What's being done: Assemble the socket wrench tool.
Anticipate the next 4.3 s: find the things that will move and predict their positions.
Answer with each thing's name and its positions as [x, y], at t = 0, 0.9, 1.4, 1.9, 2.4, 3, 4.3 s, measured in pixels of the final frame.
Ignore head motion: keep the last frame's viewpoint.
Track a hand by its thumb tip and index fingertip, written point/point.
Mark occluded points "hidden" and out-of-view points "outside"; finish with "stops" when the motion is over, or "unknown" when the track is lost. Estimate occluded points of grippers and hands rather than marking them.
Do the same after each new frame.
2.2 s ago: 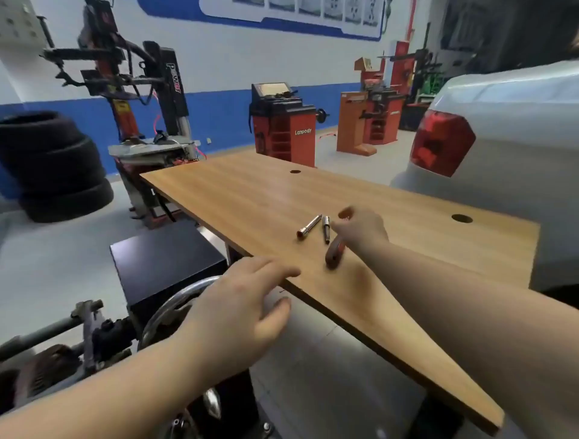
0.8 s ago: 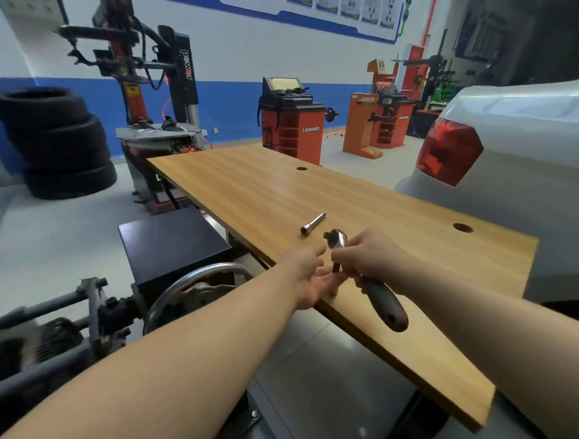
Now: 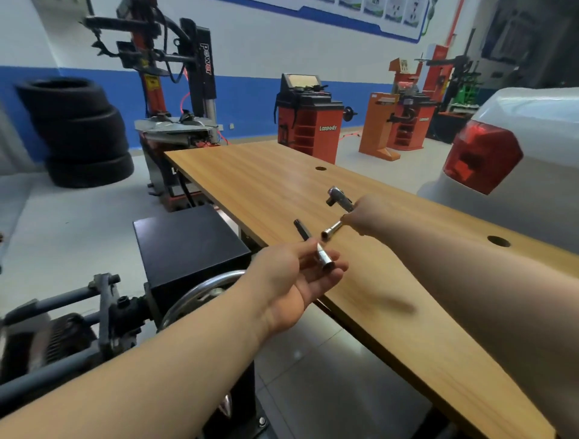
ratchet wrench with dark grip: [355, 209] [378, 287] hidden hidden hidden hidden hidden
chrome socket with black bit: [314, 244] [8, 331] hidden hidden hidden hidden hidden
left hand: [319, 242]/[333, 253] outside/[37, 292] unknown
right hand: [343, 219]/[350, 222] [342, 247]/[342, 257] unknown

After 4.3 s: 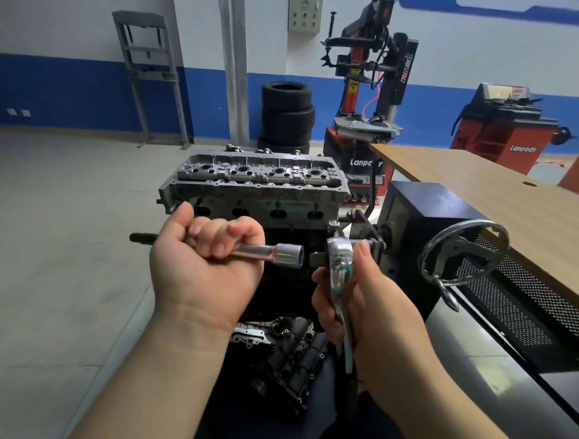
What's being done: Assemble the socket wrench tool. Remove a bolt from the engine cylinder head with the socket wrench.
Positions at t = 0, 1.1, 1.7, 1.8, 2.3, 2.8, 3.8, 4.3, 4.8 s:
ratchet wrench with dark grip: [344, 330] [375, 292] [415, 67] [411, 78] [390, 86] [380, 96] [393, 83] [384, 80] [372, 77]
chrome extension bar: [253, 252] [316, 213] [359, 108] [359, 116] [351, 122] [346, 128] [351, 122] [360, 92] [320, 107]
chrome socket with black bit: [167, 241] [248, 198] [335, 145] [340, 153] [342, 154] [338, 160] [339, 156] [336, 142] [306, 147]
left hand: [196, 204]/[194, 239] [275, 171]/[272, 193] [295, 184]/[292, 180] [295, 197]/[291, 191] [282, 211]/[285, 193] [281, 212]/[284, 194] [356, 132]/[361, 126] [362, 101]/[366, 99] [327, 121]/[330, 123]
right hand: [356, 239]/[309, 285] [389, 208]/[342, 234] [370, 73]/[382, 82] [366, 81]/[381, 91] [353, 95]/[376, 96] [341, 107]/[364, 109] [348, 93]/[369, 98] unknown

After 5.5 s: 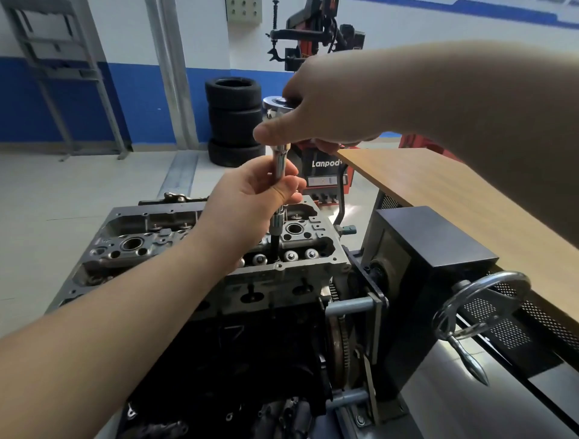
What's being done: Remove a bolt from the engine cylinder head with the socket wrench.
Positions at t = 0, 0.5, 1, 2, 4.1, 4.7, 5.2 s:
ratchet wrench with dark grip: [339, 118] [326, 109] [338, 101] [332, 112] [327, 123] [342, 119] [341, 123]
left hand: [289, 181]/[294, 179] [284, 164]/[297, 174] [294, 163]/[296, 175] [307, 153]/[294, 169] [295, 165]/[293, 174] [302, 155]/[305, 172] [286, 186]/[295, 196]
right hand: [250, 126]/[306, 138] [247, 99]/[301, 122] [250, 115]/[296, 119] [294, 94]/[315, 114] [238, 132]/[279, 107] [242, 136]/[279, 112] [243, 110]/[297, 125]

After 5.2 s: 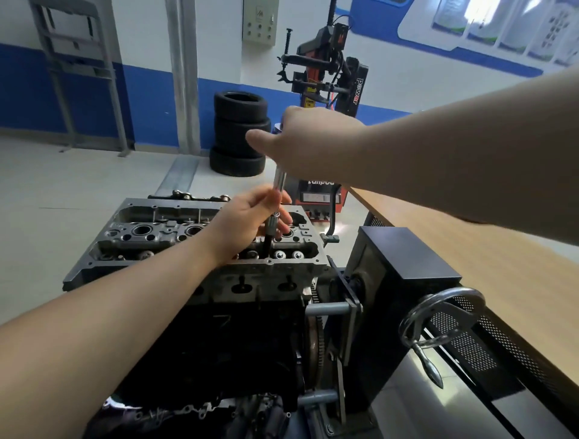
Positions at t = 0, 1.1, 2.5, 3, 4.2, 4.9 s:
ratchet wrench with dark grip: [330, 148] [352, 185] [324, 157] [365, 139] [348, 133] [348, 138]
left hand: [281, 193]/[289, 203] [277, 219]/[284, 213] [276, 221]/[278, 210] [277, 216]/[280, 214] [272, 219]/[281, 215] [273, 213]/[284, 213]
right hand: [255, 129]/[296, 145] [260, 138]/[293, 147] [252, 130]/[287, 141] [257, 120]/[278, 127] [240, 116]/[271, 140] [274, 117]/[291, 139]

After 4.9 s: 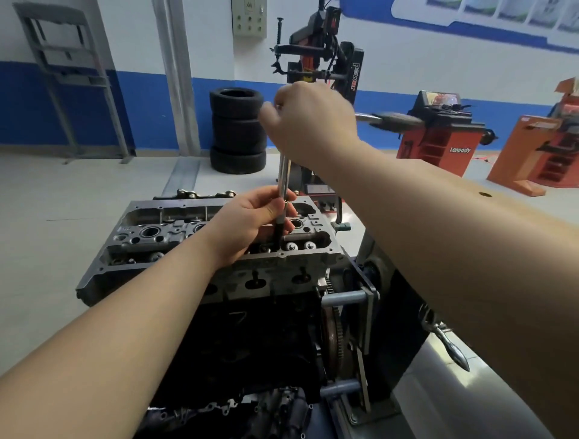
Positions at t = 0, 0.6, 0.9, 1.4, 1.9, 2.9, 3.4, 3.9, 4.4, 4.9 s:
ratchet wrench with dark grip: [356, 118] [375, 120] [346, 107] [350, 108] [356, 111] [339, 110] [328, 108] [335, 105] [326, 107] [331, 108]
left hand: [282, 204]/[294, 203] [280, 208]/[291, 206] [277, 205]/[292, 199] [277, 211]/[288, 197] [278, 215]/[285, 195] stops
right hand: [276, 102]/[296, 123] [262, 107]/[288, 120] [251, 113]/[278, 126] [252, 111]/[279, 126] [253, 111]/[271, 121] [262, 113]/[277, 129] [264, 110]/[279, 125] [255, 104]/[273, 126] [251, 99]/[283, 124] [258, 98]/[282, 124]

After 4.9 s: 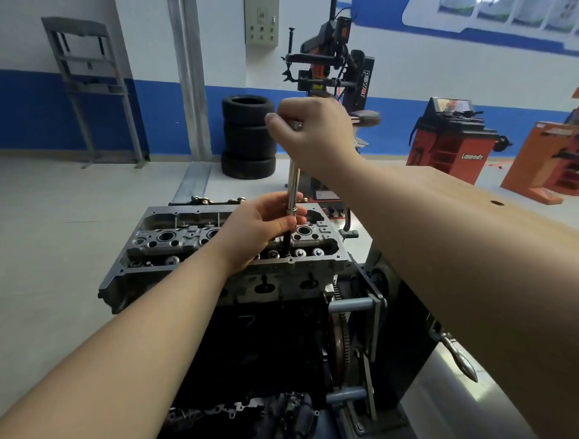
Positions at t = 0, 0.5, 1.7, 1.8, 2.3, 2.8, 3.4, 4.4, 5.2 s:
ratchet wrench with dark grip: [339, 121] [317, 122] [387, 137] [365, 119] [367, 121] [374, 124] [343, 123] [350, 124] [397, 142]
left hand: [291, 224]/[299, 201] [290, 223]/[300, 206] [289, 222]/[297, 213] [289, 223]/[297, 214] [288, 220]/[295, 211] [288, 219]/[297, 205] [292, 219]/[303, 198] [294, 218]/[304, 202] [290, 219]/[295, 198]
right hand: [271, 112]/[293, 136] [275, 117]/[298, 139] [280, 126]/[295, 132] [262, 132]/[286, 138] [262, 130]/[286, 136] [257, 128]/[278, 130] [277, 128]/[287, 137] [276, 125]/[289, 134] [287, 127]/[299, 129]

